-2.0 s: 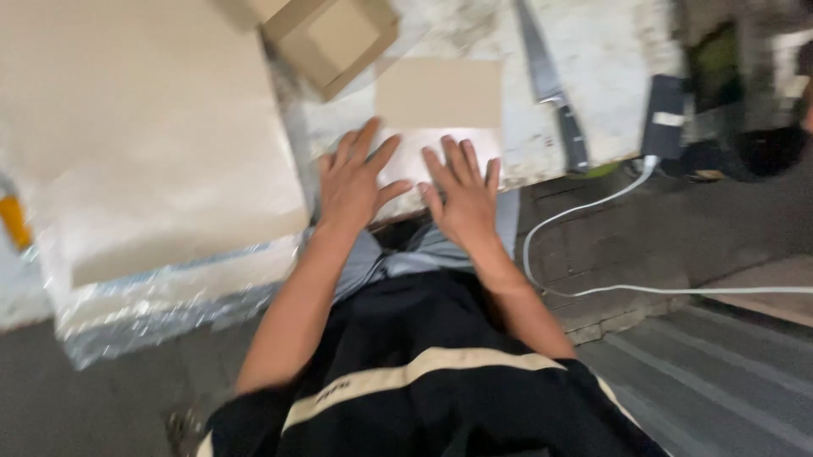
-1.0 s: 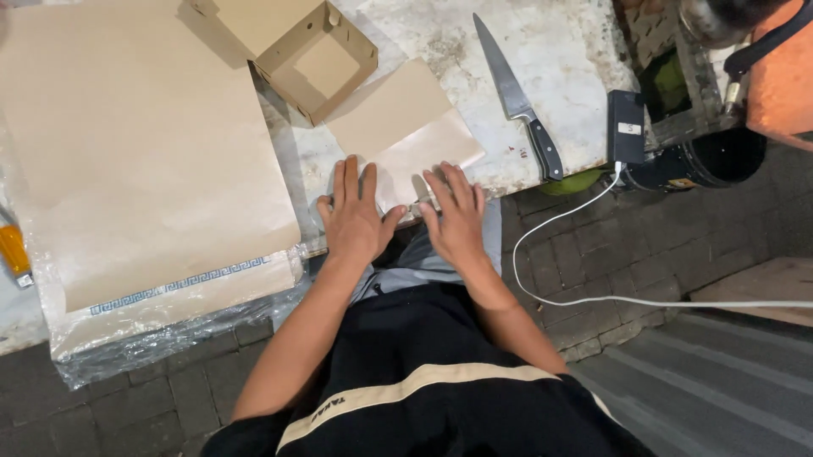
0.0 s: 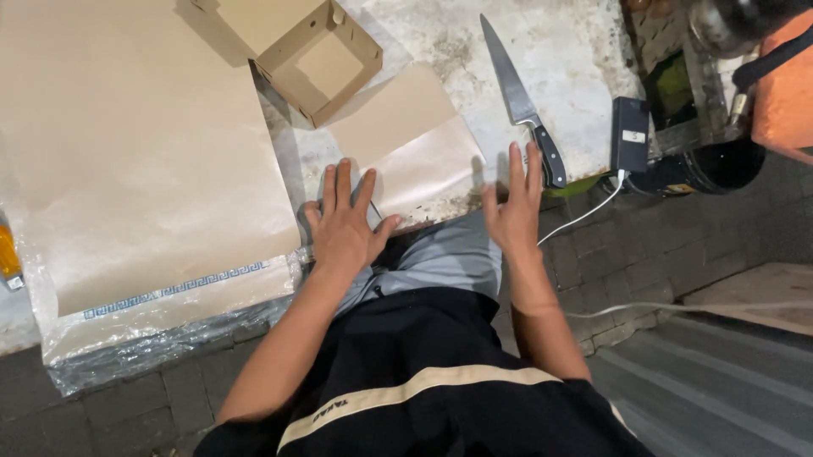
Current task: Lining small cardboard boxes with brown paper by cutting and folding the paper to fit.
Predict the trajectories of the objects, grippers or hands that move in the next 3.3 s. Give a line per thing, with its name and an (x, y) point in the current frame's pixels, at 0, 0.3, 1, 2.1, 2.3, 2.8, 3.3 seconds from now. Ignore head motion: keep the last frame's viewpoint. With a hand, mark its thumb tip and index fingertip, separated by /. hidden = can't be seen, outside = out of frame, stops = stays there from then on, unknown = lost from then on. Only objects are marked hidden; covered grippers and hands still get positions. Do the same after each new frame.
black-handled kitchen knife: (521, 104) (521, 104) (553, 140) (495, 217) (499, 201) (510, 199) (503, 226)
small brown paper sheet: (406, 142) (398, 150) (412, 132) (428, 137) (431, 138) (429, 135) (430, 163)
left hand: (400, 217)/(372, 173) (434, 236)/(400, 191) (437, 185)/(428, 174) (485, 173)/(477, 125) (489, 175)/(481, 126) (488, 174)/(478, 125) (485, 211)/(478, 158)
right hand: (488, 184)/(512, 143) (478, 206)/(494, 179) (555, 188)/(557, 181) (486, 272)/(497, 250) (488, 250)/(498, 230) (494, 254)/(505, 231) (485, 277)/(496, 256)

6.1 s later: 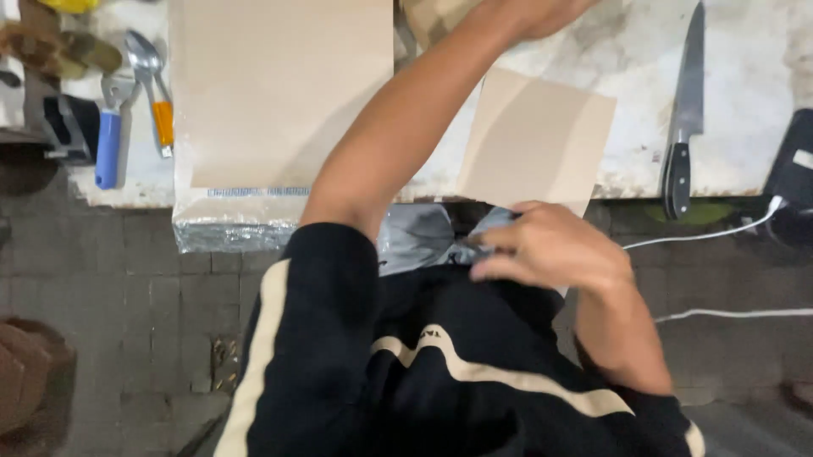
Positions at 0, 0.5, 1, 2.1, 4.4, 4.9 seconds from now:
small cardboard box: (434, 19) (434, 19) (434, 19) (451, 4) hidden hidden
small brown paper sheet: (536, 142) (536, 142) (536, 142) (536, 142) (535, 130) (539, 126)
brown paper strip: hidden (551, 37) outside (448, 4) hidden hidden
right hand: (473, 260)/(465, 226) (540, 78)/(560, 54) outside (503, 2)/outside unknown

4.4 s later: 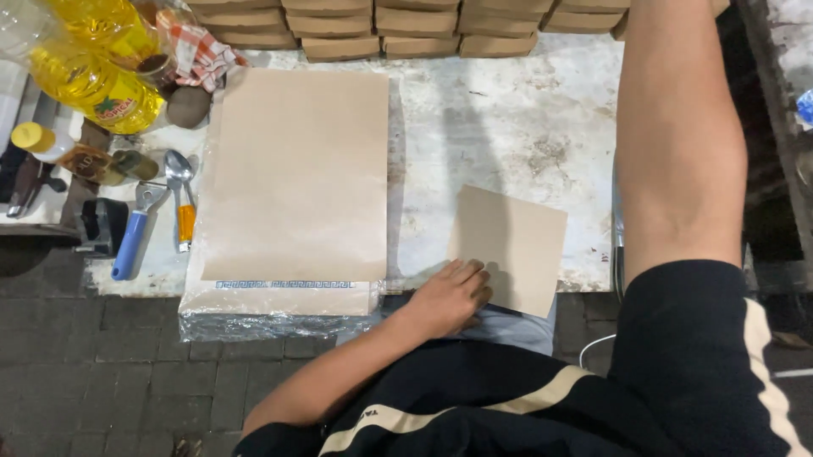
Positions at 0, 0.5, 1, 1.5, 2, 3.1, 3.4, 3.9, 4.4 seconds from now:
small cardboard box: hidden hidden hidden (627, 141) (538, 247) (593, 189) (584, 145) hidden hidden
small brown paper sheet: (508, 250) (509, 252) (510, 230) (474, 166) (468, 169) (461, 165) (472, 183) (507, 243) (508, 280)
left hand: (475, 316)/(486, 292) (476, 302)/(482, 261) (488, 280)/(484, 238) (486, 236)/(455, 198) (505, 302)/(517, 255) (476, 188)/(467, 154) (470, 240)/(461, 218) (458, 263)/(467, 260) (471, 340)/(493, 286)

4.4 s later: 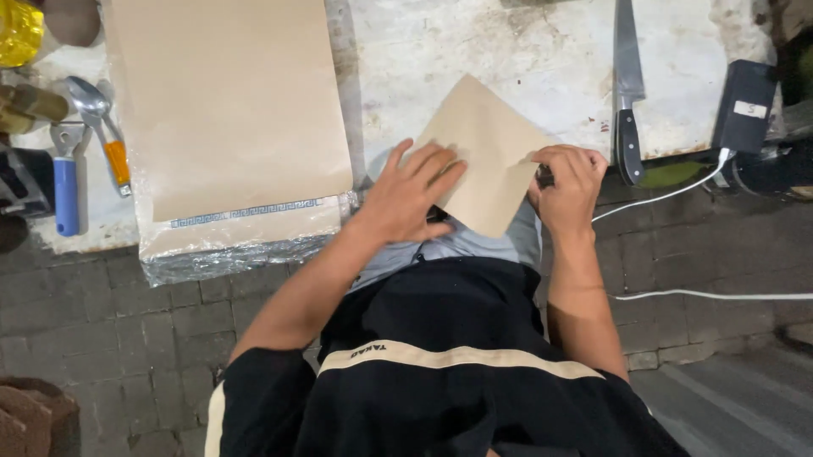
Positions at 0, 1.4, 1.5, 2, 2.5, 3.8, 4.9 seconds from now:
black-handled kitchen knife: (630, 81) (630, 81) (630, 81) (630, 81) (630, 81) (631, 92) (517, 192)
small brown paper sheet: (483, 155) (479, 114) (479, 115) (481, 114) (478, 110) (452, 120) (465, 111)
left hand: (452, 230)/(467, 165) (427, 114)/(416, 117) (426, 116)/(416, 122) (434, 116)/(443, 99) (462, 138)/(436, 108) (439, 197)/(444, 164) (511, 164)/(506, 115)
right hand: (532, 169)/(531, 164) (530, 127)/(543, 119) (529, 127)/(541, 121) (530, 124)/(539, 120) (517, 121)/(527, 102) (624, 134)/(647, 105) (517, 243)/(514, 216)

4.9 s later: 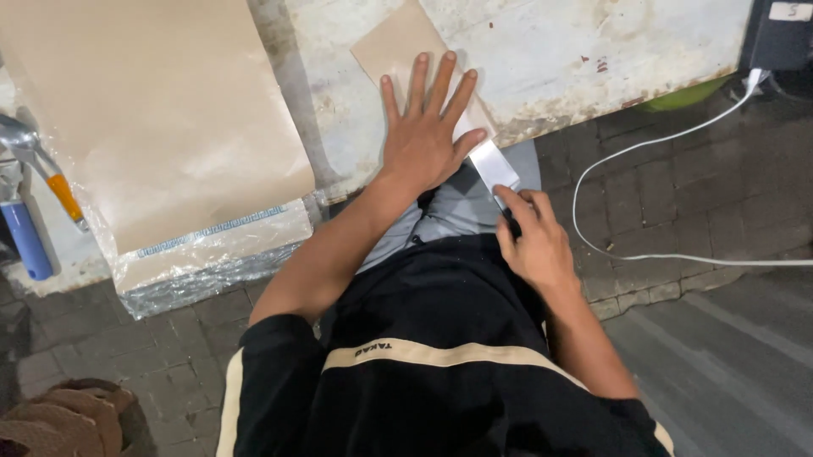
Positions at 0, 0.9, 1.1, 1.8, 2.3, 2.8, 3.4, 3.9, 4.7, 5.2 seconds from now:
black-handled kitchen knife: (494, 168) (506, 144) (515, 153) (504, 134) (498, 110) (527, 88) (573, 18) (550, 41) stops
small cardboard box: hidden hidden hidden hidden hidden hidden outside outside (386, 83) (386, 83)
small brown paper sheet: (419, 79) (419, 65) (423, 72) (439, 90) (432, 92) (432, 99) (406, 184) stops
brown paper strip: hidden hidden hidden hidden hidden hidden (348, 64) (266, 92) (420, 94) (427, 78)
left hand: (485, 132)/(473, 72) (486, 132)/(470, 69) (488, 139)/(476, 74) (474, 106)/(450, 40) (471, 108)/(444, 41) (469, 110)/(445, 43) (370, 61)/(343, 0) (280, 115)/(225, 33) (413, 109)/(442, 88) (411, 141)/(414, 114)
right hand: (504, 220)/(497, 191) (514, 205)/(507, 172) (520, 211)/(515, 179) (502, 194)/(497, 161) (501, 176)/(497, 143) (534, 163)/(531, 129) (626, 70)/(600, 48) outside (426, 180)/(416, 174) (464, 78)/(459, 61)

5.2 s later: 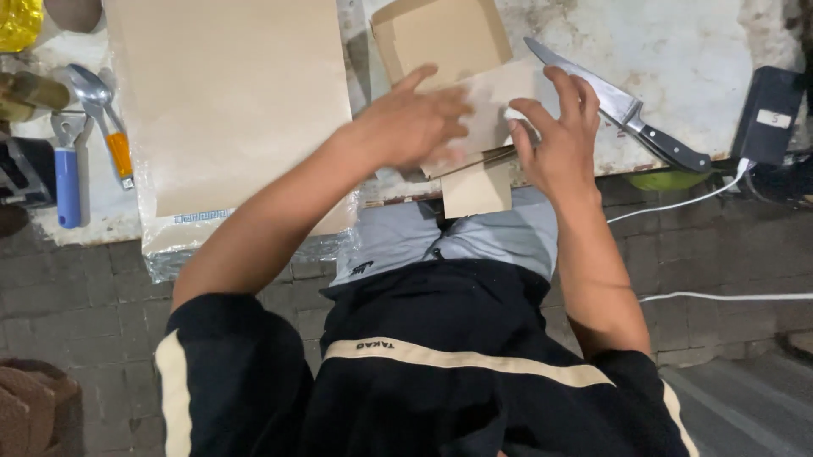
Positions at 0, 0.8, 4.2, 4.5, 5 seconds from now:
small cardboard box: hidden hidden hidden outside (492, 120)
brown paper strip: (483, 114) (456, 131) hidden hidden hidden
left hand: (458, 163)/(460, 143) (435, 148)/(415, 121) (428, 144)/(426, 122) (460, 124)/(467, 56) (466, 185)/(483, 130)
right hand: (515, 119)/(514, 105) (501, 143)/(520, 95) unknown

